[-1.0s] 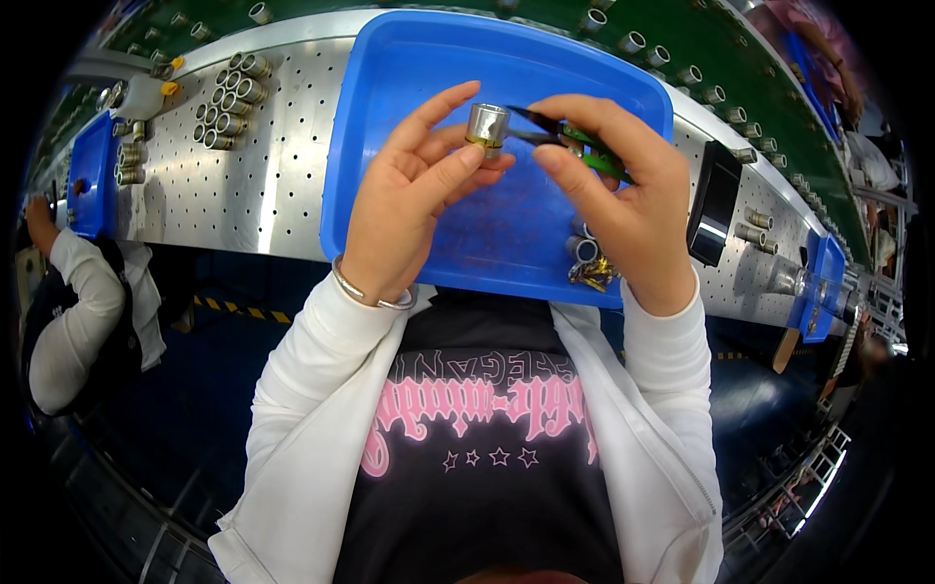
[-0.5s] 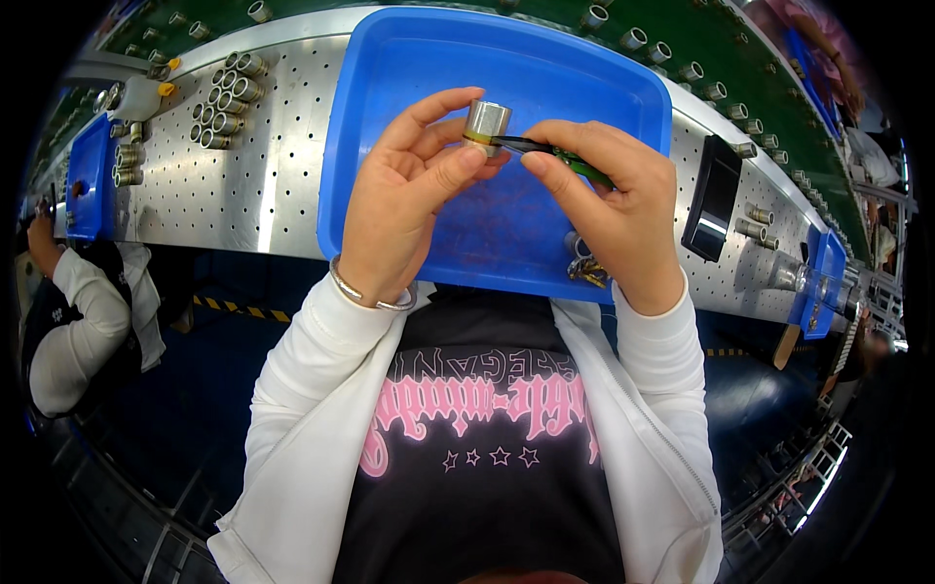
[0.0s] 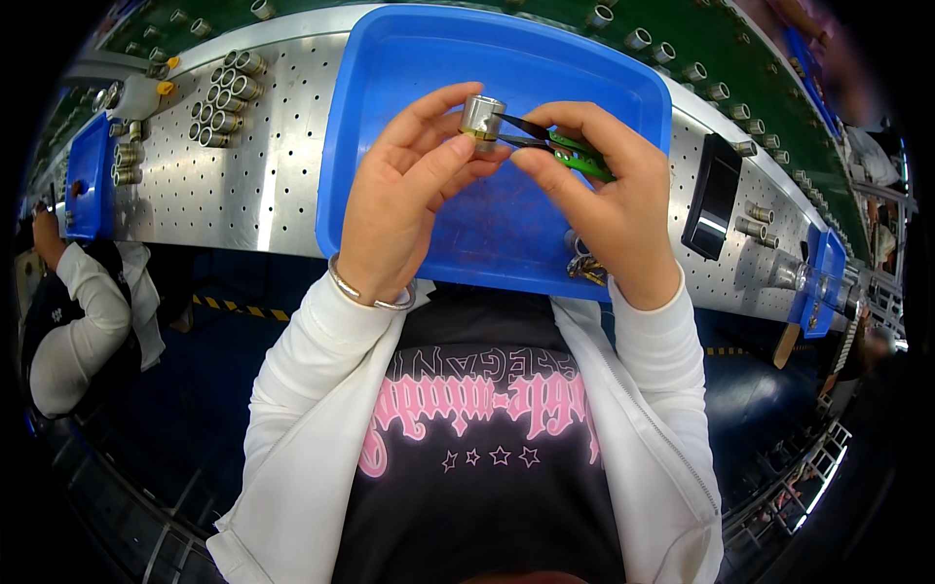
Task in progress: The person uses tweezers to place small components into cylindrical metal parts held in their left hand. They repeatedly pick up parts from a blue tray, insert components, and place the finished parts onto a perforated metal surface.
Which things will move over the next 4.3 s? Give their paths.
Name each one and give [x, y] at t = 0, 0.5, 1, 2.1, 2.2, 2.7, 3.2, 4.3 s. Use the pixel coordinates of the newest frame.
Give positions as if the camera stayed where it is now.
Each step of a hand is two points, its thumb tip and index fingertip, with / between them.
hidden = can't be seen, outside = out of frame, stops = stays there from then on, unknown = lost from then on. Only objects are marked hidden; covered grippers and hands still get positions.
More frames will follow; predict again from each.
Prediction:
silver metal cylinder with yellow band: [482, 120] [480, 122] [479, 125] [470, 120] [474, 122] [479, 123] [501, 163] [603, 27]
green-handled black tweezers: [560, 145] [559, 144] [555, 141] [549, 154] [547, 154] [553, 156] [562, 139] [645, 33]
left hand: [475, 141]/[472, 89] [467, 133]/[476, 92] [476, 147]/[478, 93] [478, 143]/[472, 87] [482, 147]/[474, 87] [489, 153]/[479, 88] [506, 204]/[506, 123] [483, 184]/[494, 149]
right hand: [523, 155]/[533, 126] [544, 153]/[538, 124] [526, 142]/[530, 123] [524, 168]/[531, 137] [522, 165]/[529, 139] [525, 165]/[533, 143] [528, 151]/[523, 145] [613, 31]/[610, 28]

